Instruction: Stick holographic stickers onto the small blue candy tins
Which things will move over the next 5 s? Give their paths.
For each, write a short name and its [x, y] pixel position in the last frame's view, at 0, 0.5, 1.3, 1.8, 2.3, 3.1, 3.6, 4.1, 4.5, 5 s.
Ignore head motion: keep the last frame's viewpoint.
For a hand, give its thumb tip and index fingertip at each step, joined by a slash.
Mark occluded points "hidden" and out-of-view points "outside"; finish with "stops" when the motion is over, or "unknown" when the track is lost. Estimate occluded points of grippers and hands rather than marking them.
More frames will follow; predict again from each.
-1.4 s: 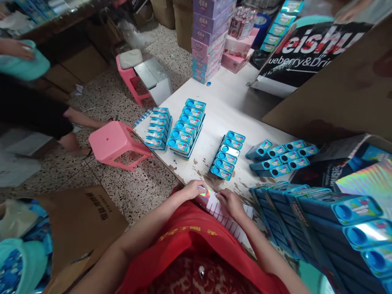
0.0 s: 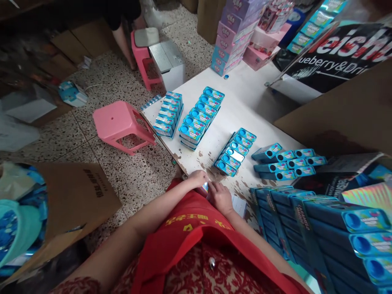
partly used holographic sticker sheet: [211, 196] [212, 197] [218, 200] [218, 200] [218, 200] [209, 192] [209, 193] [220, 198] stops
small holographic sticker: [206, 187] [206, 185] [221, 163] [221, 163] [225, 165] hidden hidden hidden hidden hidden
small holographic sticker: hidden hidden hidden hidden hidden [206, 182] [204, 181] [210, 184] [223, 168] [223, 165]
left hand: [204, 180]/[206, 183] [206, 180]/[207, 182] [216, 163]/[217, 164] [216, 159]/[217, 157] [210, 160]/[211, 158] [202, 181]/[204, 181] [202, 178]/[202, 180] [205, 175]/[208, 177] [219, 166]/[220, 167] [219, 154]/[221, 151]
right hand: [210, 190]/[207, 182] [208, 191]/[207, 194] [228, 166]/[227, 169] [229, 165]/[228, 168] [234, 167]/[244, 169] [208, 185]/[207, 181] [205, 186]/[202, 185] [211, 185]/[212, 189] [231, 168]/[231, 171] [233, 161]/[241, 163]

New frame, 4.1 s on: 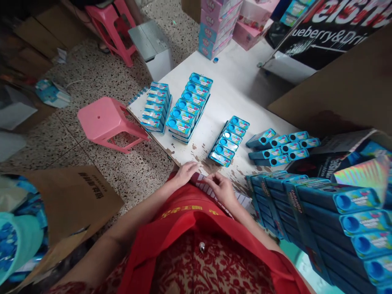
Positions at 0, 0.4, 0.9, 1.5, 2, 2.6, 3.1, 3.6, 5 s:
partly used holographic sticker sheet: [216, 189] [216, 189] [216, 189] [219, 189] [199, 182] [200, 184] [201, 184] [210, 189] [216, 189]
small holographic sticker: [205, 177] [217, 159] [217, 156] hidden hidden hidden hidden hidden hidden
small holographic sticker: hidden hidden hidden hidden hidden [196, 175] [195, 174] [195, 176] [231, 141]
left hand: [200, 168]/[203, 170] [213, 158]/[214, 159] [213, 145]/[215, 142] [195, 172]/[198, 171] [194, 171]/[196, 174] [195, 171]/[196, 175] [195, 171]/[197, 175] [194, 170]/[196, 174] [227, 138]/[224, 131]
right hand: [206, 178]/[207, 182] [225, 159]/[225, 162] [227, 151]/[235, 153] [211, 169]/[212, 167] [197, 177]/[196, 173] [197, 175]/[199, 173] [195, 178]/[196, 176] [191, 183]/[192, 187] [231, 141]/[239, 140]

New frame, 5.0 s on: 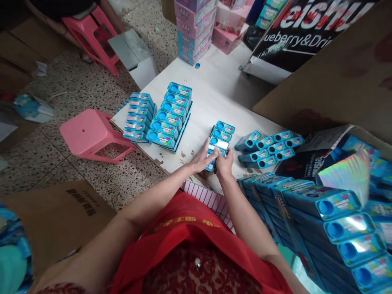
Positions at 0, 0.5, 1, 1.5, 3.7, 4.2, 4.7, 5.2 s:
stack of blue candy tins: [219, 145] [216, 149] [211, 161] stops
partly used holographic sticker sheet: [207, 198] [207, 198] [209, 202] [202, 218] hidden hidden hidden hidden
full holographic sticker sheet: [348, 173] [348, 173] [348, 173] [348, 173] [348, 173] [348, 173] [348, 173] [307, 195]
left hand: [212, 148]/[210, 140] [210, 144]/[215, 143] [189, 181]/[186, 183] [189, 207]/[187, 209] [251, 256]/[250, 238] [243, 215]/[242, 213] [301, 182]/[283, 167] [173, 216]/[172, 204]
right hand: [217, 149]/[226, 147] [215, 151]/[218, 147] [219, 190]/[222, 182] [210, 213]/[209, 212] [240, 240]/[234, 237] unknown

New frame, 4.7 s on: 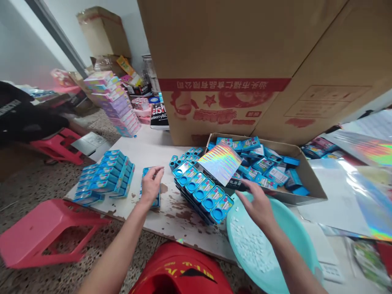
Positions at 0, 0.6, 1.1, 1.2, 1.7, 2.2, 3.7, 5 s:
full holographic sticker sheet: [220, 163] [180, 181] [105, 213] [92, 247] outside [136, 261] [159, 228] [162, 224]
left hand: [162, 169]/[163, 167] [103, 235]/[110, 232] [5, 268]/[78, 228] [38, 273]/[81, 237] outside [128, 251]/[131, 252] [158, 221]/[158, 226] [163, 216]/[164, 220]

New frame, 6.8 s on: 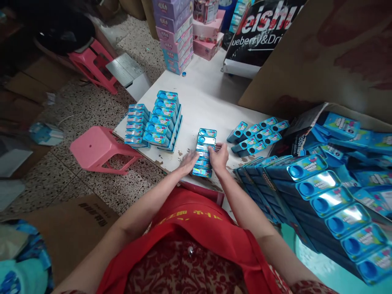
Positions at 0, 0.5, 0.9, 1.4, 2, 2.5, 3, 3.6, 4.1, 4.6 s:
full holographic sticker sheet: [202, 193] [211, 197] [210, 191] [201, 191] [201, 191] [201, 191] [209, 194] [207, 194] [207, 193] [202, 191]
small holographic sticker: hidden hidden [215, 190] [223, 189] [201, 139] [203, 139] hidden hidden hidden hidden
small holographic sticker: hidden hidden hidden hidden hidden hidden hidden hidden [212, 188] [211, 177]
left hand: [197, 153]/[197, 151] [212, 190]/[212, 191] [211, 185]/[211, 189] [219, 191]/[223, 192] [194, 138]/[197, 136] [199, 139]/[198, 138] [205, 191]/[206, 193] [207, 183]/[206, 189] [207, 182]/[207, 188] [207, 180]/[204, 188]
right hand: [210, 146]/[216, 145] [220, 189]/[217, 184] [218, 197]/[214, 193] [224, 189]/[228, 193] [206, 137]/[208, 140] [208, 137]/[217, 136] [218, 181]/[216, 176] [214, 195]/[209, 187] [212, 195]/[212, 197] [216, 173]/[218, 175]

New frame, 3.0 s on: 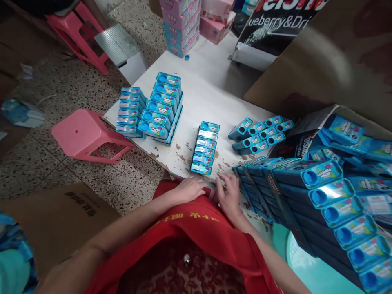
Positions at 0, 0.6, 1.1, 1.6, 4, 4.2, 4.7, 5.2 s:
stack of blue candy tins: [205, 148] [205, 148] [205, 148] [205, 148] [205, 148] [205, 148] [205, 148] [197, 121]
small holographic sticker: hidden hidden [210, 185] [211, 175] [207, 128] hidden hidden hidden
left hand: [203, 189]/[204, 190] [204, 180]/[203, 186] [205, 179]/[204, 185] [207, 178]/[203, 186] unknown
right hand: [218, 180]/[216, 174] [211, 192]/[207, 184] [209, 193]/[209, 195] [217, 172]/[219, 174] [210, 125]/[215, 122] [220, 162]/[219, 158] [212, 185]/[213, 181] [199, 147]/[200, 140]

